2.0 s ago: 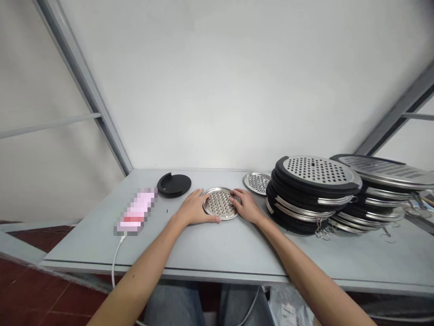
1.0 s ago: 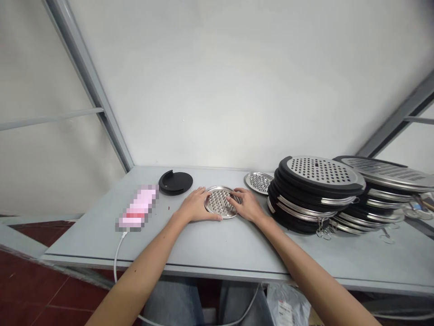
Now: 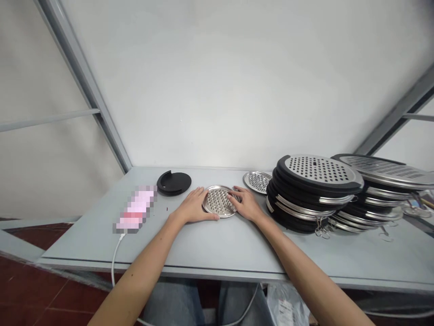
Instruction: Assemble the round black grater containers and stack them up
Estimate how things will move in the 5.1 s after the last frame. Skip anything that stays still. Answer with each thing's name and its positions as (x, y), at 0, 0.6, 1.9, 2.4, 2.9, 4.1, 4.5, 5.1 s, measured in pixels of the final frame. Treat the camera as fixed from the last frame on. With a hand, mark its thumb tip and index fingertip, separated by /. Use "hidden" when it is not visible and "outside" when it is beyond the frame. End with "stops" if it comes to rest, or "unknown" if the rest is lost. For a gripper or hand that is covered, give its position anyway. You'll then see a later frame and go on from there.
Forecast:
left hand: (219, 220)/(211, 191) (219, 220)/(211, 187) (218, 218)/(211, 186) (218, 218)/(208, 185) (217, 217)/(208, 185) (192, 179)/(200, 178) stops
right hand: (228, 196)/(228, 192) (226, 197)/(227, 194) (230, 192)/(228, 181) (229, 193)/(227, 188) (230, 194)/(226, 188) (233, 188)/(229, 188) (244, 177)/(227, 181) (250, 174)/(227, 177)

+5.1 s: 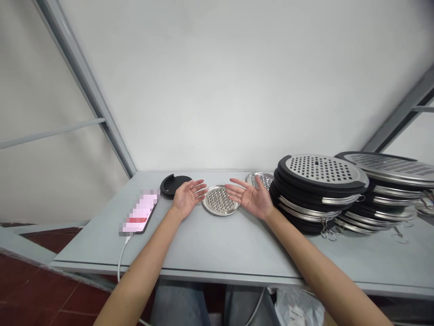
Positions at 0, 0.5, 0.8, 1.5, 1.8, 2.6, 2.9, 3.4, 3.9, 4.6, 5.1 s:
perforated steel grater dish: (221, 200) (222, 200) (222, 201) (221, 200) (221, 200) (220, 200) (221, 200) (220, 200) (221, 207) (221, 207) (222, 211)
perforated steel grater lid: (261, 180) (261, 180) (261, 180) (260, 183) (248, 183) (246, 181) (241, 180) (223, 173) (218, 178) (219, 187) (221, 193)
left hand: (193, 181)/(203, 181) (215, 201)/(213, 188) (221, 216)/(214, 188) (219, 218)/(214, 190) (219, 218)/(214, 190) (219, 218)/(214, 191) (218, 214)/(214, 192) (215, 202)/(204, 181) (215, 203)/(198, 174) (214, 202)/(204, 178) (216, 209)/(207, 188)
right hand: (251, 175)/(228, 180) (241, 184)/(236, 186) (234, 193)/(234, 187) (240, 189)/(244, 185) (241, 189)/(237, 184) (244, 191)/(240, 190) (244, 187)/(238, 184) (242, 181)/(241, 181) (238, 183)/(235, 180) (238, 186)/(234, 182) (240, 186)/(238, 197)

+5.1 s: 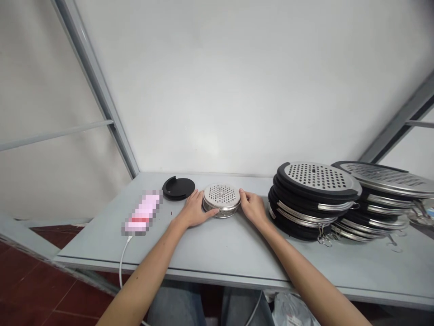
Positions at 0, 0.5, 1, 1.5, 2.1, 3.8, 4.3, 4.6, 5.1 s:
left hand: (216, 212)/(208, 190) (217, 221)/(207, 194) (209, 200)/(204, 197) (210, 201)/(205, 198) (218, 219)/(211, 189) (219, 219)/(211, 192) (216, 209)/(212, 192) (216, 210)/(213, 193) (219, 217)/(211, 193)
right hand: (240, 190)/(238, 200) (238, 192)/(235, 199) (235, 194)/(231, 197) (234, 196)/(232, 198) (233, 196)/(233, 192) (232, 199)/(229, 196) (231, 201)/(228, 197) (231, 202)/(229, 197) (231, 197)/(228, 195)

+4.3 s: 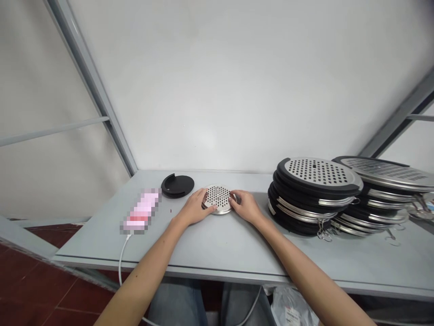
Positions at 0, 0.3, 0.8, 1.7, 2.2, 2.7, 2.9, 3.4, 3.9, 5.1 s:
perforated steel grater lid: (218, 197) (218, 198) (219, 197) (217, 191) (221, 188) stops
left hand: (216, 206)/(212, 189) (216, 207)/(212, 190) (219, 214)/(211, 190) (214, 198)/(208, 182) (208, 193)/(209, 184) (213, 197)/(213, 185) (210, 194)/(212, 187) (213, 198)/(212, 183) (212, 198)/(214, 190) (209, 197)/(214, 189)
right hand: (231, 198)/(228, 194) (231, 198)/(229, 194) (231, 194)/(228, 192) (231, 196)/(227, 189) (230, 194)/(232, 183) (232, 196)/(228, 191) (231, 194)/(231, 184) (233, 195)/(229, 189) (229, 197)/(226, 192) (232, 194)/(231, 184)

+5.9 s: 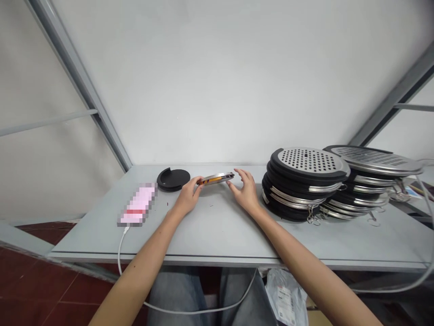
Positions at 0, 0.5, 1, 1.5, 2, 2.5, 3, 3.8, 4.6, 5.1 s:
perforated steel grater lid: (216, 178) (212, 182) (219, 182) (214, 179) (214, 182) (215, 184) (216, 184) (215, 186) (215, 189) (215, 194)
left hand: (202, 185)/(205, 179) (204, 187)/(200, 173) (208, 190)/(203, 174) (202, 185)/(203, 179) (206, 190)/(206, 177) (208, 192)/(208, 181) (211, 193)/(212, 183) (210, 198)/(212, 187) (207, 192)/(206, 182) (204, 194)/(208, 184)
right hand: (230, 182)/(233, 170) (227, 184)/(228, 179) (225, 187)/(229, 184) (227, 185)/(228, 175) (226, 188)/(224, 183) (229, 186)/(226, 180) (226, 188)/(224, 182) (235, 179)/(232, 171) (223, 191)/(223, 180) (220, 194)/(220, 180)

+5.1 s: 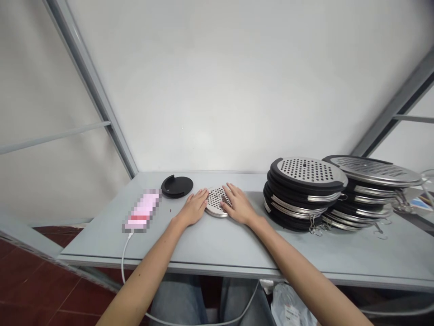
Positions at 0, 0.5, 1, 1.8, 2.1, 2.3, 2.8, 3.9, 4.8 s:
perforated steel grater lid: (218, 201) (219, 198) (217, 197) (210, 192) (210, 192) (210, 192) (213, 192) (224, 194) (226, 195)
round black holder: (177, 187) (177, 187) (177, 187) (177, 185) (178, 185) (180, 180) (187, 179) (186, 186) (207, 198)
left hand: (206, 201)/(211, 192) (203, 194)/(204, 186) (213, 206)/(209, 192) (187, 190)/(186, 184) (185, 195)/(187, 191) (186, 187)/(187, 183) (172, 179)/(170, 174) (194, 193)/(196, 182) (206, 206)/(202, 187)
right hand: (222, 202)/(223, 187) (215, 209)/(209, 207) (223, 199)/(219, 196) (244, 202)/(236, 189) (243, 200)/(237, 192) (240, 200)/(235, 193) (220, 204)/(217, 195) (237, 190)/(243, 180) (241, 191)/(241, 184)

